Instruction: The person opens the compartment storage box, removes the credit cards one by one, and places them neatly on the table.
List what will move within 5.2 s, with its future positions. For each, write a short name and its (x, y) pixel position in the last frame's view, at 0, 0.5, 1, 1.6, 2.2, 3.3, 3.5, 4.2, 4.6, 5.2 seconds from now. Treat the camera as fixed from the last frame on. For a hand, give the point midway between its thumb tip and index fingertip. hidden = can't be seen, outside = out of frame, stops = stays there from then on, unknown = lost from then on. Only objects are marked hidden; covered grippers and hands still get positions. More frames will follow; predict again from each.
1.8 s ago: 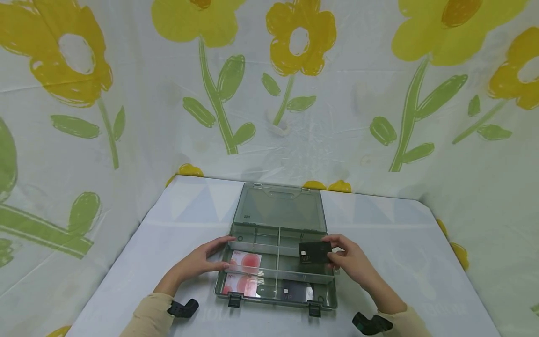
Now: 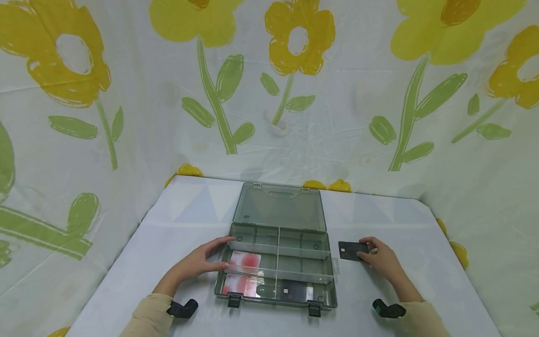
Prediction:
right hand: (359, 250) (358, 251) (356, 250) (358, 247) (351, 245) (322, 269) (317, 278) (312, 294) (304, 290) (305, 291)

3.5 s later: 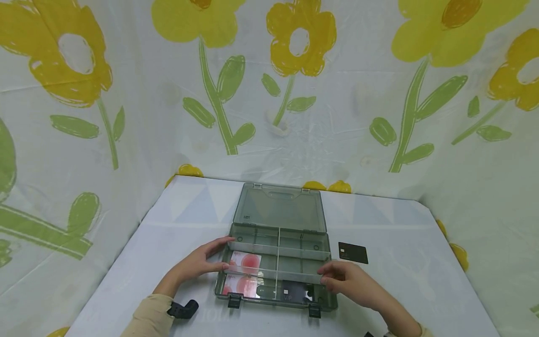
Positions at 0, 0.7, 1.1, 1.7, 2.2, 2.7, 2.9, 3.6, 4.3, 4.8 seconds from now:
black credit card: (297, 293) (297, 293) (293, 292) (291, 292) (292, 292) (293, 290) (291, 289) stops
right hand: (318, 279) (312, 295) (304, 291) (305, 291) (305, 290) (307, 287) (305, 284) (294, 272) (287, 281) (291, 281)

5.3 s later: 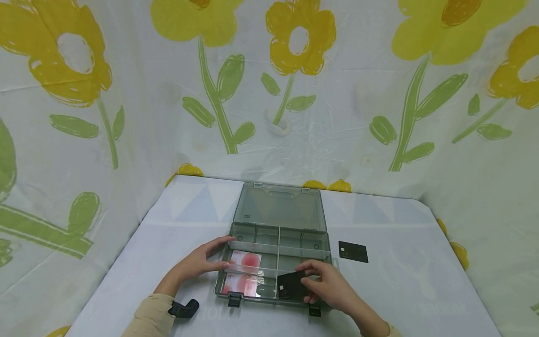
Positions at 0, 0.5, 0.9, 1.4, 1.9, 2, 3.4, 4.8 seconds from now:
black credit card: (292, 286) (297, 285) (304, 283) (314, 275) (333, 265) (337, 264) (384, 259) (378, 255)
right hand: (297, 277) (302, 276) (309, 273) (321, 265) (339, 256) (344, 254) (396, 252) (381, 252)

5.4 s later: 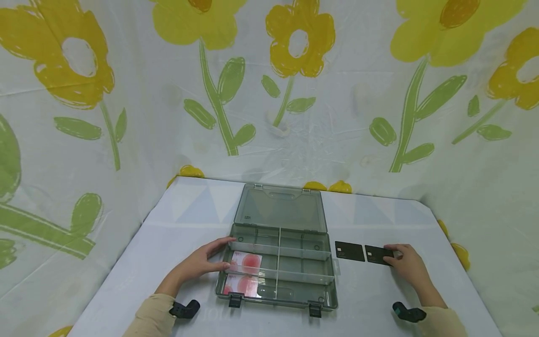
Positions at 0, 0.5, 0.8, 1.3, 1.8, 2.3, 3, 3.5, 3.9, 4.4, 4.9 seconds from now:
right hand: (386, 255) (387, 255) (387, 255) (391, 252) (380, 249) (363, 249) (342, 248) (326, 250) (310, 251) (292, 253) (275, 254)

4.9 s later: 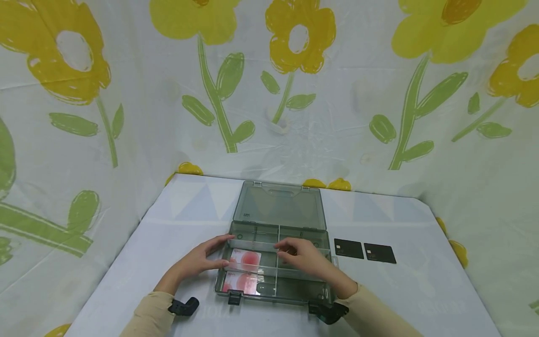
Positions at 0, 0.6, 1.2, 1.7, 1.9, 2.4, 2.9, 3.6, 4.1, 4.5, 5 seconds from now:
pink and white credit card: (244, 260) (244, 260) (244, 260) (242, 260) (242, 260) (241, 260) (241, 259) (237, 253) stops
right hand: (274, 252) (254, 252) (256, 260) (248, 255) (251, 262) (249, 258) (248, 257) (241, 247) stops

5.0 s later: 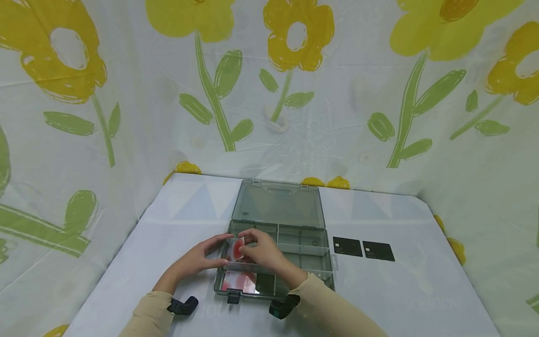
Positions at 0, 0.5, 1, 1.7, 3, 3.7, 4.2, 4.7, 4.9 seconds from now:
pink and white credit card: (236, 251) (238, 250) (240, 250) (251, 248) (290, 248) (318, 248) (342, 251) (358, 258) (357, 264)
right hand: (236, 244) (241, 243) (247, 243) (256, 244) (297, 243) (326, 242) (350, 245) (367, 252) (366, 258)

